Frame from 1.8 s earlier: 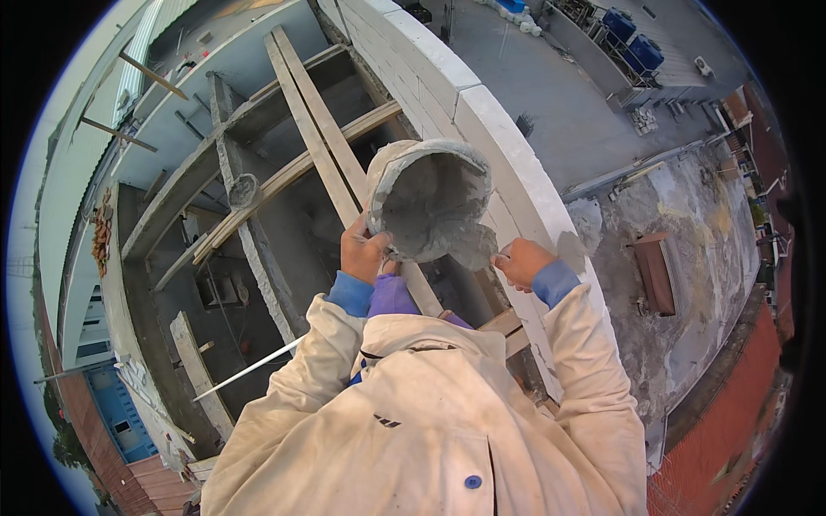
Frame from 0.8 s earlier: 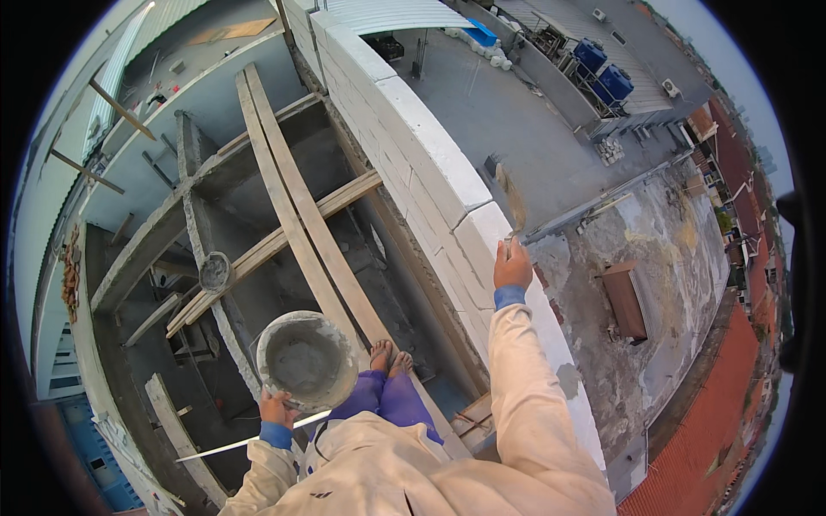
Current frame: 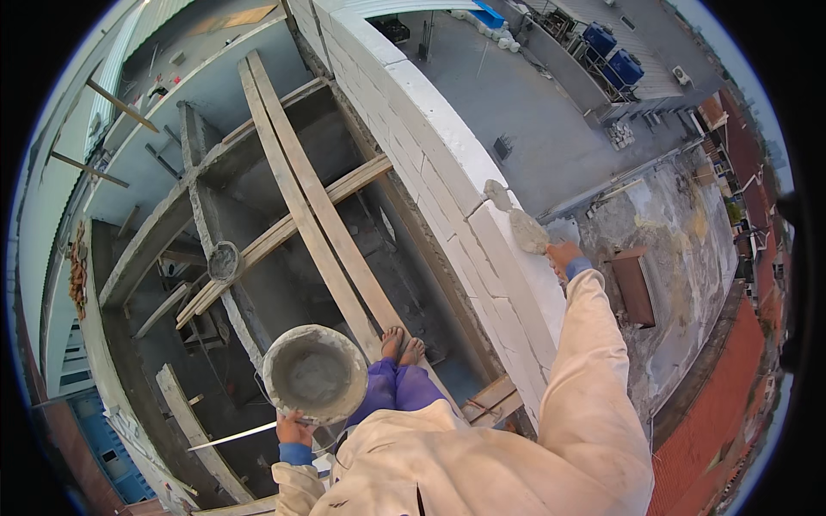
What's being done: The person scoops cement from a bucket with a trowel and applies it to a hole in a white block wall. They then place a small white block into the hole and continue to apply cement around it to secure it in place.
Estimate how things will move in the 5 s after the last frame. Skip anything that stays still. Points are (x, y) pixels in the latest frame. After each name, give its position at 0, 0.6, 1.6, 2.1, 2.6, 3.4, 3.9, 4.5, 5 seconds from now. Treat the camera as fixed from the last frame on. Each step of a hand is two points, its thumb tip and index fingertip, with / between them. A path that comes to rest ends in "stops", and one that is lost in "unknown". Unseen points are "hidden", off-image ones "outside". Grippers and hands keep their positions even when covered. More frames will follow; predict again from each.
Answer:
cement-coated bucket: (315, 374) (326, 344) (377, 242) (333, 229) (276, 248) (220, 348) (203, 259) (210, 202) (225, 111)
trowel with wooden handle: (536, 239) (533, 261) (393, 245) (343, 265) (324, 253) (410, 73) (416, 93) (398, 86) (242, 99)
left hand: (297, 411)/(286, 394) (301, 382)/(292, 362) (330, 282)/(335, 263) (299, 280)/(287, 236) (260, 290)/(257, 280) (222, 365)/(220, 370) (190, 283)/(192, 286) (195, 218)/(197, 222) (204, 133)/(206, 126)
right hand: (545, 243)/(546, 256) (537, 273)/(542, 286) (409, 291)/(413, 280) (360, 280)/(368, 283) (348, 249)/(332, 265) (408, 86)/(418, 89) (422, 97)/(418, 106) (396, 85)/(387, 93) (251, 98)/(258, 103)

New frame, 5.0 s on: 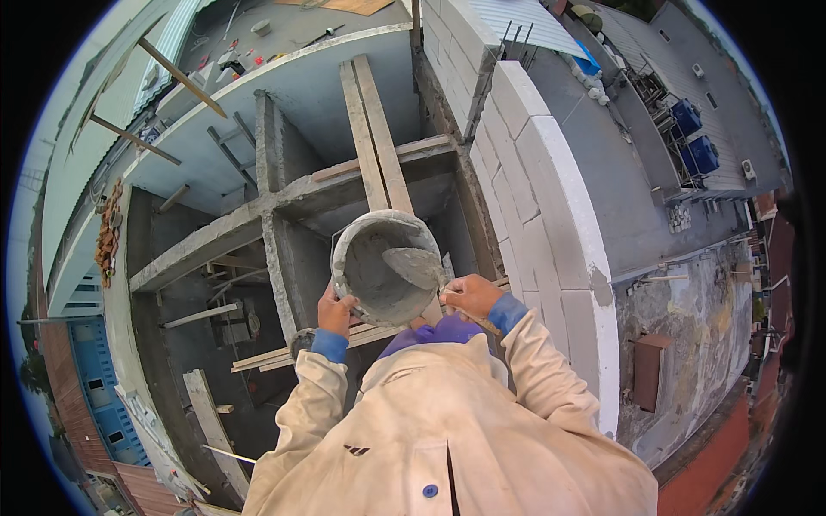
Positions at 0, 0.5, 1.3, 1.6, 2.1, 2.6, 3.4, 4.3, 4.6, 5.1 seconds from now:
cement-coated bucket: (386, 267) (376, 198) (350, 174) (295, 228) (280, 252) (304, 188) (337, 114) (450, 56) (434, 57) (401, 64)
trowel with wooden handle: (423, 273) (394, 210) (456, 137) (577, 112) (554, 152) (551, 161) (559, 179) (446, 84) (433, 92) (394, 83)
left hand: (353, 300)/(350, 274) (339, 246)/(327, 208) (317, 199)/(314, 186) (275, 250)/(270, 245) (266, 271)/(267, 273) (281, 203)/(281, 205) (310, 121)/(311, 118) (412, 65)/(424, 48) (400, 77)/(406, 53) (370, 77)/(376, 63)
right hand: (444, 292)/(447, 294) (411, 249)/(419, 241) (477, 150)/(454, 158) (552, 131)/(564, 131) (552, 160)/(547, 172) (553, 165)/(545, 175) (559, 183)/(547, 191) (453, 101)/(459, 95) (435, 107)/(443, 109) (402, 83)/(392, 91)

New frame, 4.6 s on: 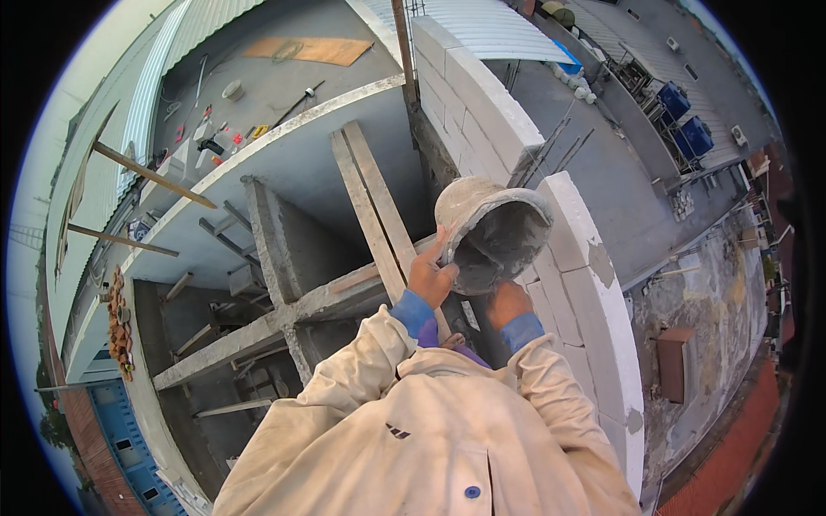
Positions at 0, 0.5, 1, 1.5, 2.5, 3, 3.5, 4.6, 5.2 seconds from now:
cement-coated bucket: (492, 233) (438, 222) (311, 252) (294, 315) (306, 310) (353, 189) (434, 79) (461, 95) (496, 133)
trowel with wooden handle: (485, 268) (436, 261) (466, 187) (468, 78) (468, 65) (438, 123) (435, 95) (457, 115) (517, 192)
left hand: (450, 271)/(451, 225) (402, 252)/(402, 219) (298, 270)/(297, 271) (283, 335)/(287, 337) (287, 333)/(288, 334) (330, 208)/(325, 200) (394, 81)/(408, 68) (411, 100)/(425, 84) (442, 125)/(472, 106)
right hand: (492, 297)/(499, 293) (448, 263)/(434, 272) (485, 201)/(465, 203) (470, 82)/(464, 87) (472, 65)/(471, 73) (446, 127)/(443, 138) (442, 121)/(449, 119) (440, 135)/(449, 138) (522, 229)/(532, 216)

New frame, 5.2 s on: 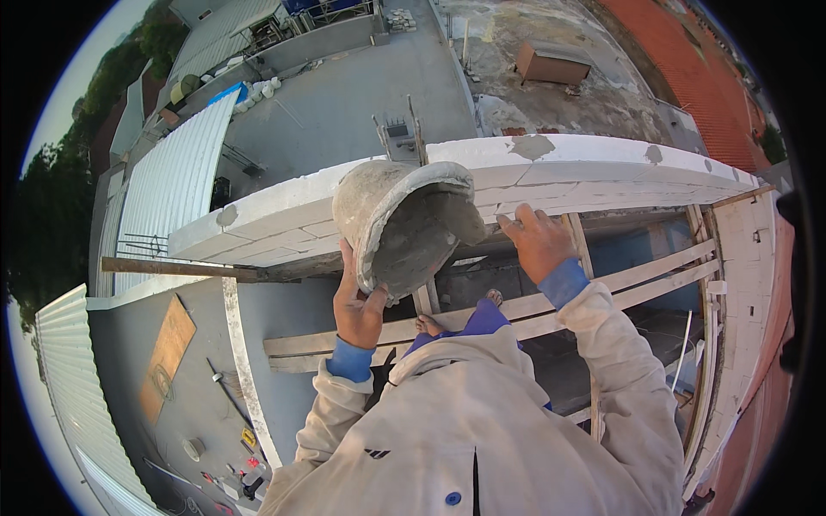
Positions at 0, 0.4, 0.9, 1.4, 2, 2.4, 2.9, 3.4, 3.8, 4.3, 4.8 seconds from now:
cement-coated bucket: (405, 228) (501, 210) (485, 280) (487, 300) (480, 260) (490, 258) (515, 232) (522, 247) (494, 247) (471, 285) (472, 287)
trowel with wooden handle: (472, 224) (488, 253) (552, 254) (514, 208) (513, 212) (517, 261) (535, 244) (514, 260) (515, 248) (522, 210) (510, 218)
left hand: (380, 293)/(356, 245) (461, 271)/(460, 220) (470, 308)/(461, 293) (476, 319)/(468, 311) (470, 279)/(459, 269) (473, 277)/(468, 267) (497, 253)/(489, 230) (495, 265)/(497, 242) (481, 265)/(475, 256) (463, 301)/(453, 294) (462, 305)/(452, 296)
right hand: (520, 237)/(506, 220) (508, 281)/(506, 265) (565, 273)/(569, 267) (525, 223)/(526, 222) (521, 230)/(524, 231) (528, 273)/(532, 274) (546, 262)/(548, 252) (530, 276)/(526, 264) (523, 269)/(525, 262) (533, 228)/(535, 226) (519, 231)/(521, 231)

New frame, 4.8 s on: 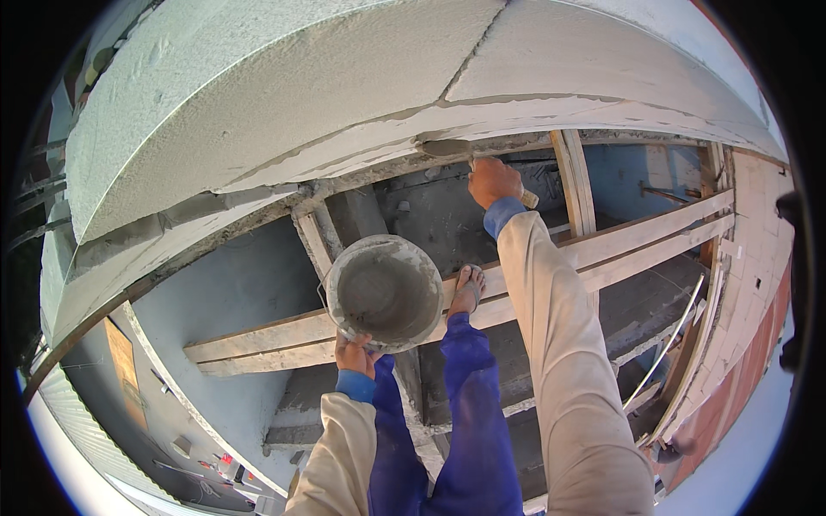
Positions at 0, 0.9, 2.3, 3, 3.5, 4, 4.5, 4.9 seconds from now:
cement-coated bucket: (385, 293) (392, 309) (526, 393) hidden hidden hidden hidden hidden
trowel with wooden handle: (456, 151) (458, 154) (484, 414) hidden hidden hidden hidden hidden
left hand: (367, 337)/(353, 312) (373, 351)/(361, 327) (422, 426)/(447, 382) unknown
right hand: (474, 176)/(478, 175) (481, 187)/(487, 182) (471, 460)/(478, 442) unknown

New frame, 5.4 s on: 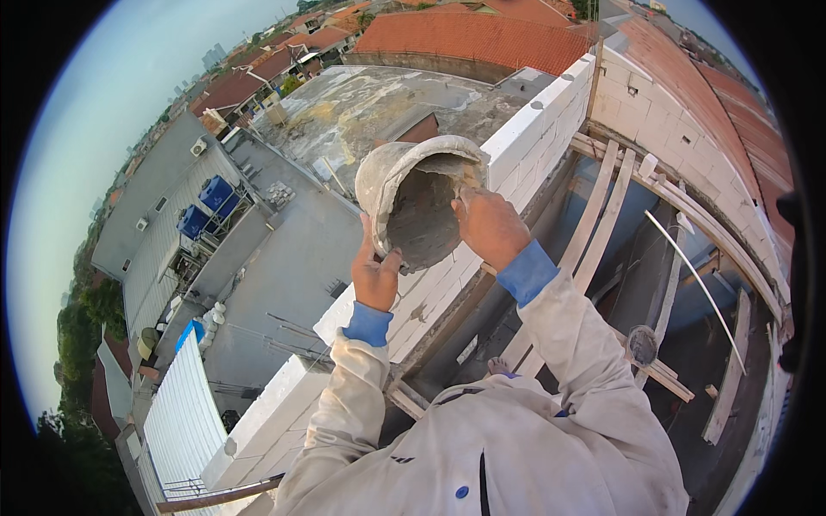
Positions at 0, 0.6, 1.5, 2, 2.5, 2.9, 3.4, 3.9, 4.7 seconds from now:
cement-coated bucket: (421, 201) (426, 212) (396, 208) (380, 208) (412, 212) (441, 228) (443, 268) (439, 395) (459, 398)
trowel with wooden handle: (445, 173) (439, 208) (502, 256) (497, 241) (442, 254) (439, 245) (459, 284) (479, 261) (484, 246)
left hand: (394, 254)/(368, 214) (399, 269)/(369, 228) (383, 261)/(367, 239) (353, 262)/(344, 234) (379, 264)/(368, 236) (405, 272)/(392, 228) (417, 304)/(410, 288) (430, 422)/(418, 415) (458, 428)/(443, 423)
right hand: (455, 212)/(467, 208) (458, 253)/(468, 251) (507, 294)/(497, 298) (526, 280)/(525, 262) (482, 288)/(477, 270) (484, 261)/(467, 242) (482, 312)/(484, 300) (497, 268)/(500, 265) (495, 251)/(500, 250)

